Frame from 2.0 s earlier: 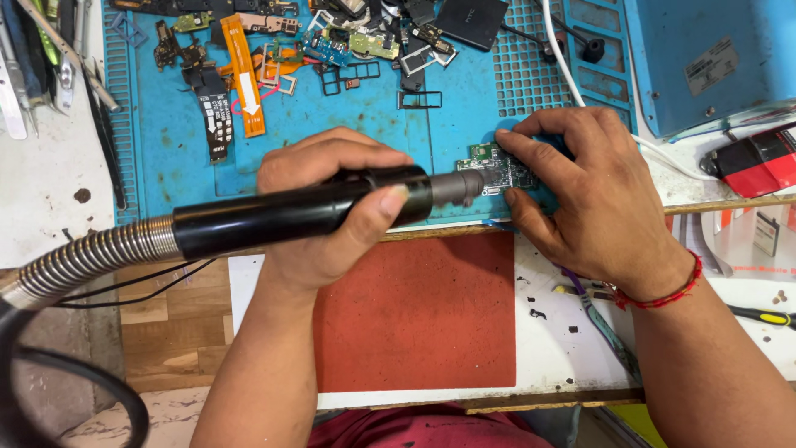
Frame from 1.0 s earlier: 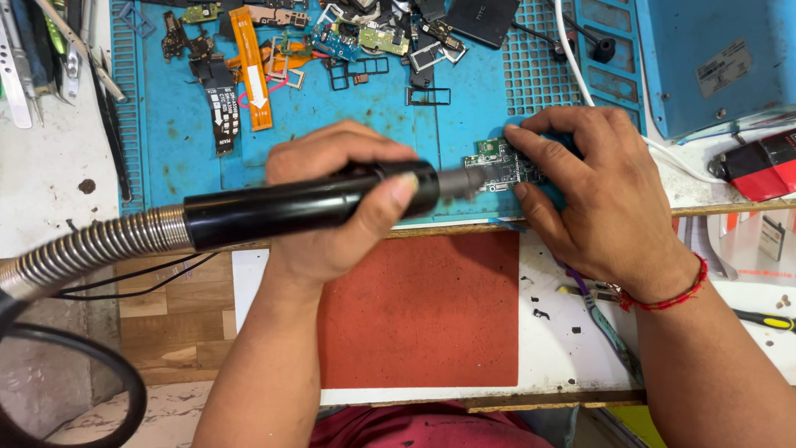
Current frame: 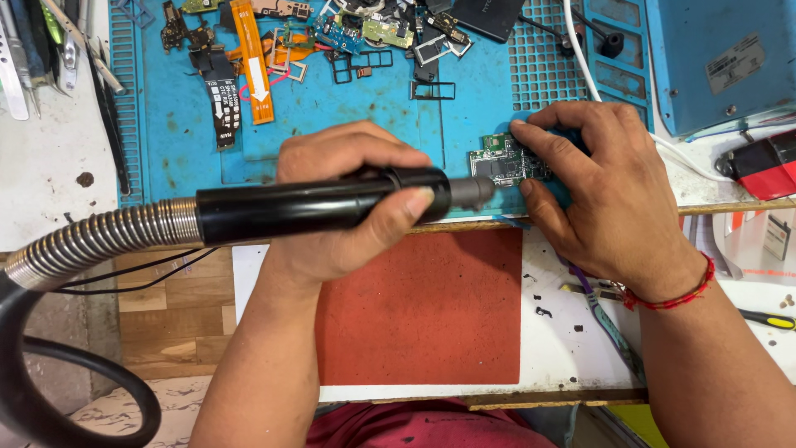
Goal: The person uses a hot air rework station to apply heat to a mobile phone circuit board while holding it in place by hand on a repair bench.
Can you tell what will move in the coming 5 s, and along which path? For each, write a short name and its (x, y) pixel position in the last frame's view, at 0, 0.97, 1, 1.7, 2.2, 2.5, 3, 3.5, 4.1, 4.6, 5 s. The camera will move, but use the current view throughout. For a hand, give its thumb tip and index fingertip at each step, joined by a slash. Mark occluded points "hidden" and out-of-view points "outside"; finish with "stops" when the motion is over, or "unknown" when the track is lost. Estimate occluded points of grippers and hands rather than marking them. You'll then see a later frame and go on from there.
black hot air gun with hose: (322, 205) (316, 202) (314, 201) (306, 194) (300, 200) (313, 210) (313, 203) (318, 197) (307, 197) (310, 190) (313, 203)
left hand: (427, 195)/(417, 166) (425, 193)/(414, 164) (425, 192)/(414, 162) (416, 180)/(408, 150) (406, 181)/(403, 159) (411, 193)/(407, 167) (414, 188)/(407, 168) (403, 173)/(403, 161) (395, 166)/(396, 152) (405, 160)/(398, 138) (404, 168)/(399, 152)

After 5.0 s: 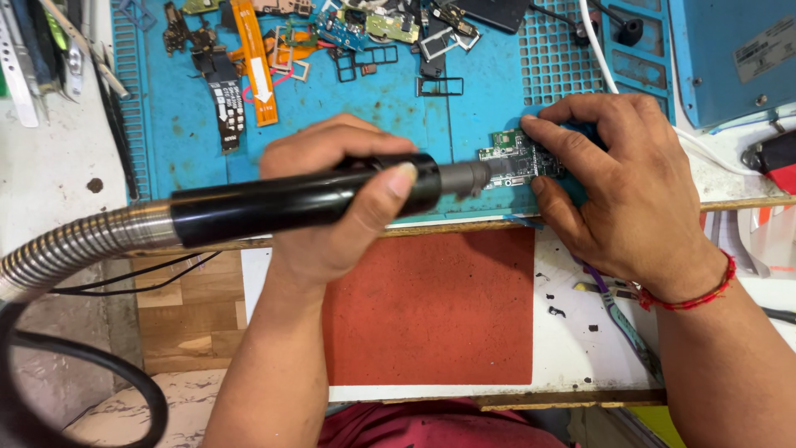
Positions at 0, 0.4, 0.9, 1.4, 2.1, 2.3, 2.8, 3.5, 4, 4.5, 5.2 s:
black hot air gun with hose: (306, 200) (293, 195) (297, 192) (301, 191) (301, 190) (305, 193) (298, 192) (314, 209) (309, 201) (310, 206) (327, 220)
left hand: (399, 163)/(395, 146) (394, 168)/(394, 158) (399, 161)/(395, 149) (401, 162)/(396, 146) (399, 156)/(392, 140) (395, 154)/(390, 142) (388, 150)/(388, 142) (405, 171)/(397, 152) (410, 169)/(401, 150) (416, 180)/(406, 154) (427, 200)/(418, 167)

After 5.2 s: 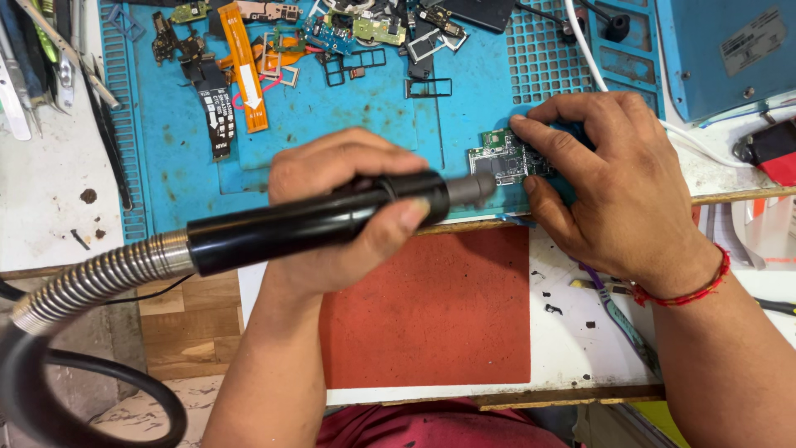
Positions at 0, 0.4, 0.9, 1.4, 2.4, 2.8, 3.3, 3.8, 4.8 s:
black hot air gun with hose: (318, 221) (320, 220) (314, 220) (315, 227) (308, 208) (303, 200) (306, 207) (303, 213) (294, 207)
green phone circuit board: (512, 157) (512, 154) (510, 155) (514, 155) (517, 155) (514, 155) (515, 156) (518, 152) (528, 146)
left hand: (419, 199)/(410, 165) (425, 204)/(415, 167) (425, 207)/(415, 170) (421, 203)/(415, 166) (407, 167)/(392, 141) (405, 165)/(393, 142) (406, 164)/(392, 146) (410, 189)/(400, 157) (398, 178)/(389, 151)
right hand: (532, 182)/(516, 125) (532, 180)/(517, 125) (531, 180)/(517, 123) (535, 180)/(520, 123) (537, 179)/(521, 122) (537, 179)/(521, 123) (535, 180)/(520, 125) (538, 180)/(524, 120) (546, 175)/(535, 112)

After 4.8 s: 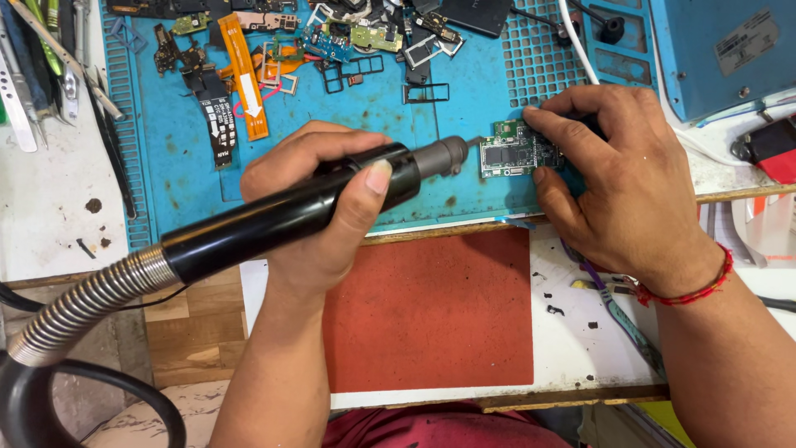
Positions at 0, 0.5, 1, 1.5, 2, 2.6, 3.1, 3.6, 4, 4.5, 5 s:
black hot air gun with hose: (292, 213) (317, 219) (315, 224) (311, 221) (314, 229) (306, 217) (311, 219) (319, 235) (316, 228) (312, 225) (296, 216)
green phone circuit board: (524, 148) (515, 154) stops
left hand: (395, 182)/(386, 155) (412, 199)/(399, 170) (416, 199)/(404, 165) (414, 199)/(402, 167) (413, 200)/(403, 172) (411, 200)/(401, 166) (409, 195)/(404, 162) (420, 206)/(409, 169) (420, 201)/(406, 165) (405, 197)/(398, 168) (399, 197)/(393, 165)
right hand: (543, 176)/(530, 114) (535, 181)/(521, 123) (531, 182)/(515, 127) (528, 182)/(515, 127) (529, 180)/(517, 125) (527, 182)/(513, 124) (525, 179)/(517, 121) (529, 182)/(519, 124) (525, 181)/(516, 122) (533, 182)/(523, 124) (533, 184)/(521, 124)

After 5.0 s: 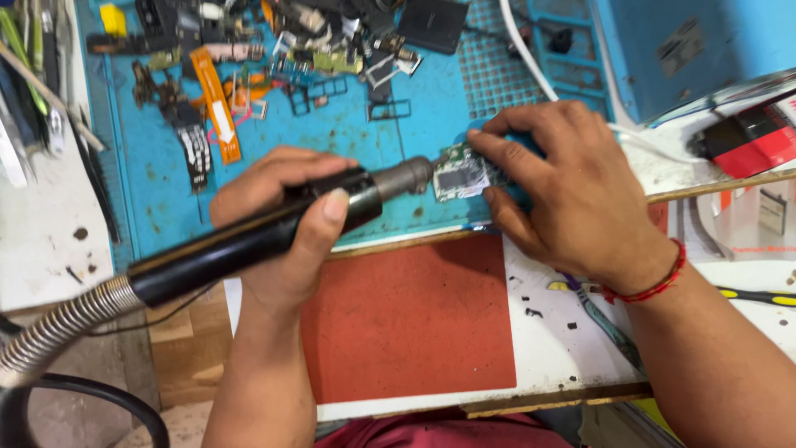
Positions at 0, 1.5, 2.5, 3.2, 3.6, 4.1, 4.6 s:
left hand: (352, 216)/(351, 186) (352, 205)/(348, 179) (353, 207)/(349, 184) (351, 209)/(346, 182) (331, 203)/(334, 179) (345, 204)/(339, 178) (347, 194)/(340, 174)

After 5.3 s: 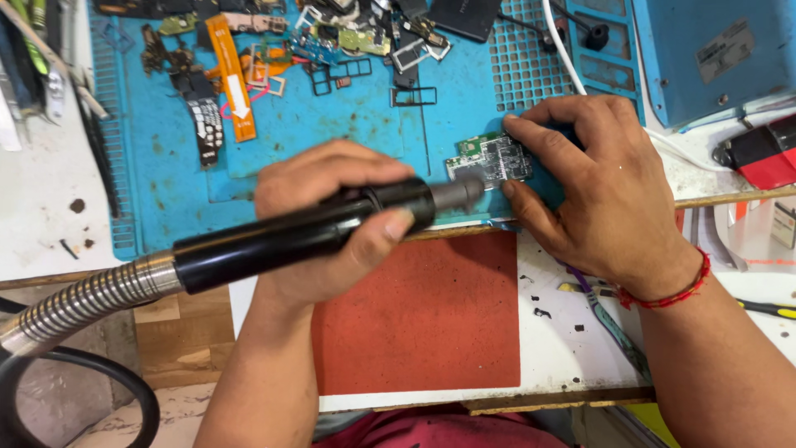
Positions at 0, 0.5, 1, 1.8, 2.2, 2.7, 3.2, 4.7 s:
black hot air gun with hose: (305, 233) (296, 223) (308, 216) (304, 209) (298, 218) (288, 219) (292, 215) (293, 229)
green phone circuit board: (489, 162) (482, 166) (479, 172) (477, 169) (475, 167) (471, 160) (472, 161) (487, 163)
left hand: (409, 212)/(399, 171) (403, 201)/(394, 168) (413, 186)/(399, 154) (412, 187)/(399, 156) (403, 179)/(391, 154) (392, 180)/(383, 154) (400, 177)/(385, 151) (406, 214)/(399, 179)

